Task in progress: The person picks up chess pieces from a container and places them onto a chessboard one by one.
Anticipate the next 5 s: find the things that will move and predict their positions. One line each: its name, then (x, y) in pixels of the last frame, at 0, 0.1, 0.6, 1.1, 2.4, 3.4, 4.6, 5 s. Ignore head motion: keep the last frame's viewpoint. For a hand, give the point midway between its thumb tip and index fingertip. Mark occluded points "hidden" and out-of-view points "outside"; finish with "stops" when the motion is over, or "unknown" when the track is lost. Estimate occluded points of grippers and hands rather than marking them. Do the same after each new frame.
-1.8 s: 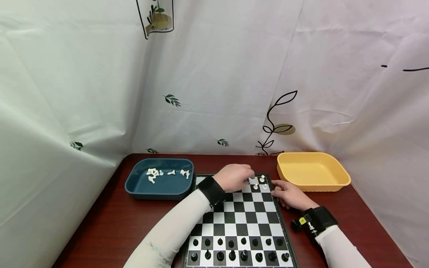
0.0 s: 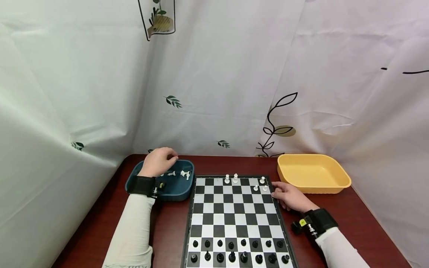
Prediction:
left hand: (177, 159) (176, 160) (169, 166) (164, 171) (159, 174) (163, 178) (166, 168) (170, 164)

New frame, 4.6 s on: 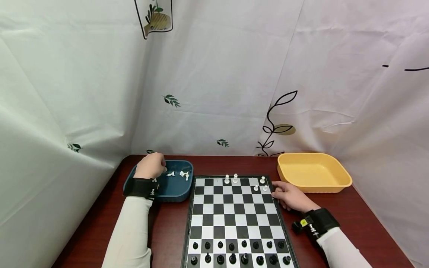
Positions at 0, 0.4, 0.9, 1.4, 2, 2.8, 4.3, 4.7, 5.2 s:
white chess pawn: (165, 169) (169, 165) (180, 162) (193, 164) (205, 170) (219, 176) (243, 184) (246, 188) (246, 189)
left hand: (164, 169) (169, 165) (180, 162) (194, 165) (206, 170) (221, 177) (245, 187) (249, 190) (249, 190)

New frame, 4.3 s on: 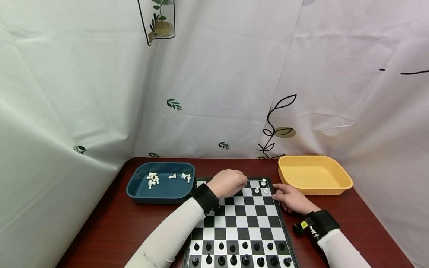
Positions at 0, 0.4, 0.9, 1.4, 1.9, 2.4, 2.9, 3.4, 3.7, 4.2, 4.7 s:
left hand: (246, 189) (250, 191) (250, 191) (251, 191) (251, 191) (250, 191) (240, 184) (208, 167) (187, 164) (178, 166) (170, 172)

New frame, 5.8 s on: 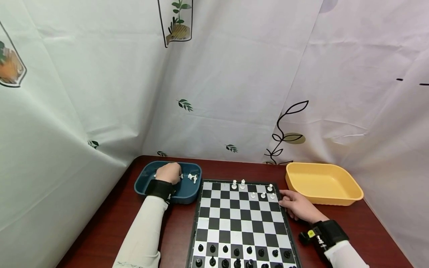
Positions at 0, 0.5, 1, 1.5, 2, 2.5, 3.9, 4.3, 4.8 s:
white chess bishop: (181, 176) (181, 176) (180, 174) (184, 170) (191, 165) (203, 163) (241, 174) (246, 177) (250, 181)
left hand: (175, 177) (176, 176) (177, 177) (184, 172) (191, 167) (204, 165) (244, 176) (249, 179) (252, 183)

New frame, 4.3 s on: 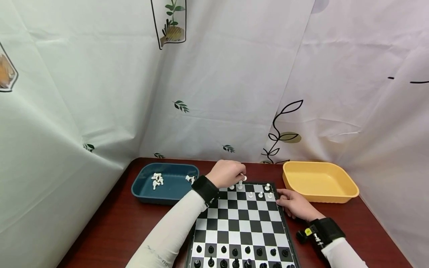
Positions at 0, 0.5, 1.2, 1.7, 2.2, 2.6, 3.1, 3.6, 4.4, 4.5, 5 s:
white chess bishop: (243, 177) (247, 181) (249, 186) stops
left hand: (246, 179) (249, 182) (251, 186) (252, 187) (253, 186) (251, 182) (246, 173) (228, 167) (197, 166) (194, 165) (175, 165)

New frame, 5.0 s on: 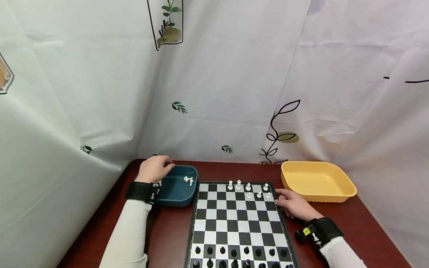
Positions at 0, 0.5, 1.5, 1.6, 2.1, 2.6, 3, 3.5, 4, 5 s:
small white chess piece: hidden hidden hidden hidden hidden hidden hidden hidden (160, 175) (166, 161)
left hand: (173, 166) (165, 172) (158, 181) (158, 181) (157, 180) (156, 180) (157, 180) (156, 179) (155, 178) (167, 162)

